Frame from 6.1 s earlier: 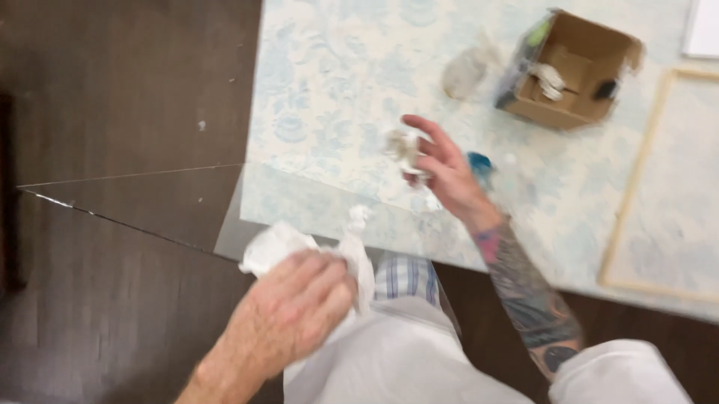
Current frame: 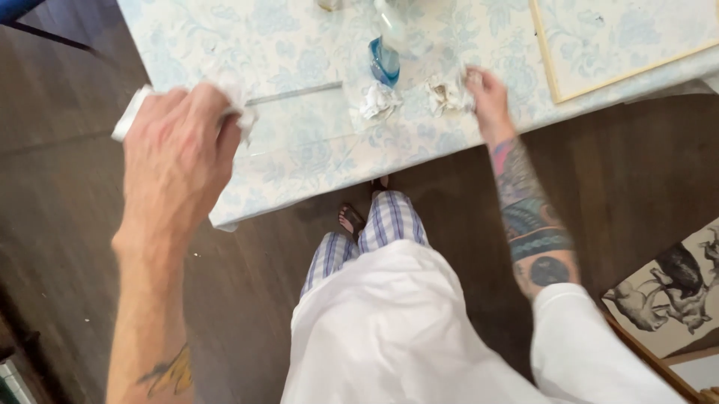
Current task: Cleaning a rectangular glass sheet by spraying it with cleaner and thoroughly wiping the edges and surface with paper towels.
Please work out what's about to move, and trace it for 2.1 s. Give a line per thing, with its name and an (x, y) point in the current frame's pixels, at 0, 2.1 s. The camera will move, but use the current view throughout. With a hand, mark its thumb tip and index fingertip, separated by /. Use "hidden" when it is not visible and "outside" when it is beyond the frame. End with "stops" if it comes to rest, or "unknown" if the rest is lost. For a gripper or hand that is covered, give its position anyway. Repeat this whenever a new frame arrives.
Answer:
stained crumpled paper towel: (448, 94) (443, 114)

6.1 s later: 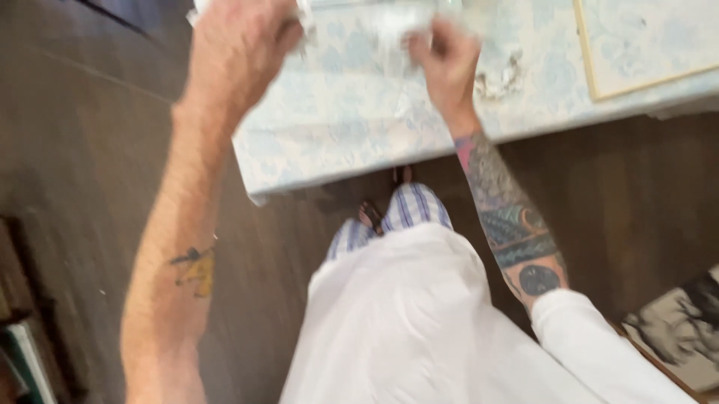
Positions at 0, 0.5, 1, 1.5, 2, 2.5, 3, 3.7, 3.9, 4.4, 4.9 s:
rectangular glass sheet: (236, 62) (252, 61) (256, 56) (265, 79) (273, 72) (256, 112) (271, 123) (300, 110) (303, 110) (277, 121) (280, 117)
large white paper towel: (281, 17) (288, 26) (279, 16) (282, 38) (155, 33) (130, 143) (149, 152) (116, 118) (145, 116) (174, 120) (284, 97)
small white paper towel wad: (399, 34) (396, 39) (399, 66) (396, 107) (413, 110) (415, 74) (408, 79) (408, 73) (405, 75) (375, 86) (310, 85)
left hand: (292, 23)/(276, 35) (289, 27)/(275, 39) (290, 22)/(279, 27) (295, 47)/(266, 56) (152, 51)/(141, 44) (126, 149)/(128, 138) (142, 153)/(152, 151) (135, 126)/(125, 143) (136, 117)/(143, 112) (161, 120)/(156, 119) (271, 91)/(264, 92)
right hand: (411, 41)/(409, 39) (404, 44)/(405, 39) (395, 69)/(397, 61) (391, 112)/(393, 100) (407, 120)/(406, 105) (413, 84)/(418, 64) (408, 86)/(408, 69) (408, 82)/(406, 65) (403, 86)/(404, 65) (373, 97)/(381, 77) (311, 99)/(328, 84)

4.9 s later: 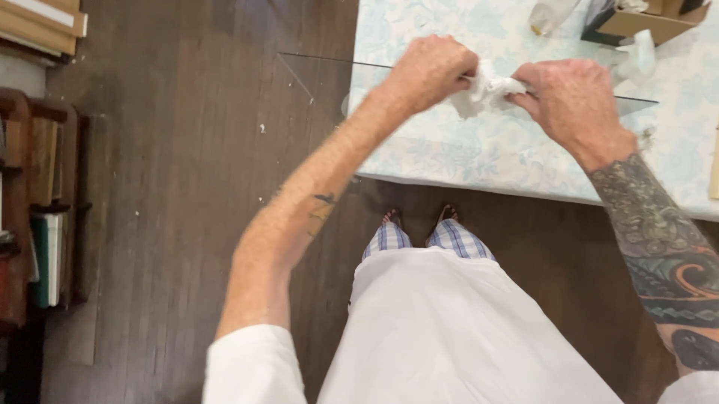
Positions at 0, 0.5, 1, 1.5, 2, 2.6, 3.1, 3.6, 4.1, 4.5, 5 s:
rectangular glass sheet: (461, 107) (435, 106) (462, 106) (460, 106) (460, 109) (463, 105) (475, 99) (484, 112) (480, 100) (515, 98) (492, 93)
large white paper towel: (474, 90) (286, 60) (448, 69) (418, 78) (441, 71) (459, 72) (455, 64) (453, 73) (477, 69) (562, 82) (553, 83)
small white paper towel wad: (508, 88) (504, 97) (501, 92) (497, 93) (508, 88) (522, 82) (470, 72) (644, 108) (622, 125) (597, 113) (590, 99)
left hand: (464, 81)/(457, 79) (257, 56)/(250, 53) (433, 69)/(433, 75) (407, 81)/(407, 71) (419, 75)/(428, 69) (450, 71)/(445, 67) (445, 70)/(443, 66) (442, 75)/(442, 66) (468, 74)/(470, 61) (557, 72)/(553, 69) (549, 74)/(544, 68)
right hand: (502, 101)/(527, 92) (503, 107)/(525, 93) (492, 102)/(515, 99) (498, 102)/(510, 88) unknown

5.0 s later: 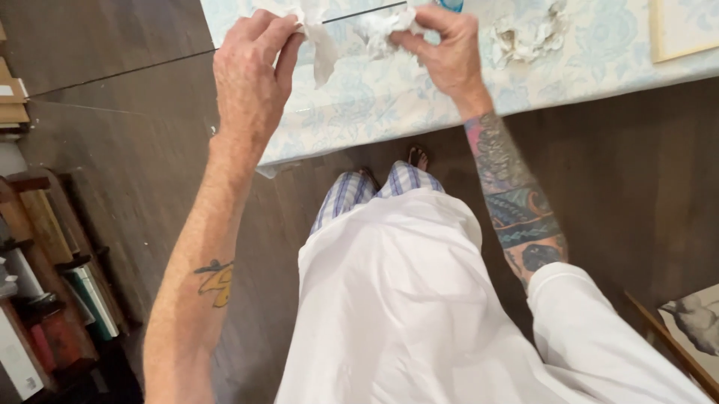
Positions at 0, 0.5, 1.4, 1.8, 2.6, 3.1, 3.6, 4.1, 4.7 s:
rectangular glass sheet: (242, 79) (236, 70) (233, 72) (231, 70) (238, 72) (244, 74) (246, 81) (247, 72) (268, 57)
small white paper towel wad: (384, 30) (384, 19) (390, 35) (390, 30) (398, 6) (436, 28) (390, 30) (400, 65) (405, 84)
left hand: (299, 29)/(293, 23) (297, 25)/(292, 29) (296, 27)/(293, 21) (297, 29)/(295, 32) (297, 35)/(295, 35) (296, 30)/(296, 33) (297, 30)/(293, 37) (295, 31)/(293, 37) (294, 50)/(298, 51)
right hand: (388, 33)/(393, 29) (391, 19)/(395, 12) (395, 38)/(393, 33) (395, 34)/(396, 15) outside/(428, 11) (456, 34)/(447, 13) (390, 26)/(407, 24) (395, 67)/(398, 62) (405, 92)/(403, 82)

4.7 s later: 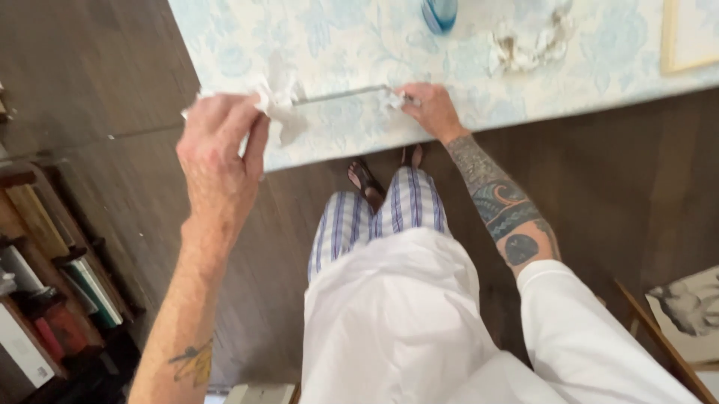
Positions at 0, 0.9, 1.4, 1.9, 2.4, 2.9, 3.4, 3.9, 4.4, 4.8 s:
rectangular glass sheet: (230, 121) (213, 137) (216, 129) (196, 70) (186, 139) (237, 124) (258, 91) (225, 107) (192, 109) (213, 130)
large white paper towel: (273, 103) (246, 138) (258, 110) outside (51, 167) (93, 147) (106, 126) (98, 131) outside (138, 84)
small white paper towel wad: (394, 99) (393, 106) (392, 104) (420, 71) (433, 12) (357, 52) (419, 69) (374, 69) (373, 72) (405, 64)
left hand: (260, 109)/(264, 112) (224, 145)/(235, 150) (251, 127)/(238, 123) outside (73, 175)/(59, 165) (109, 152)/(100, 142) (125, 143)/(111, 129) (113, 139)/(105, 130) outside (128, 116)/(132, 103)
right hand: (394, 107)/(392, 96) (396, 109)/(399, 97) (393, 109)/(398, 105) (421, 88)/(419, 69) (439, 47)/outside (382, 76)/(379, 37) (433, 87)/(434, 63) (375, 72)/(376, 53) (374, 78)/(371, 64) (409, 77)/(414, 48)

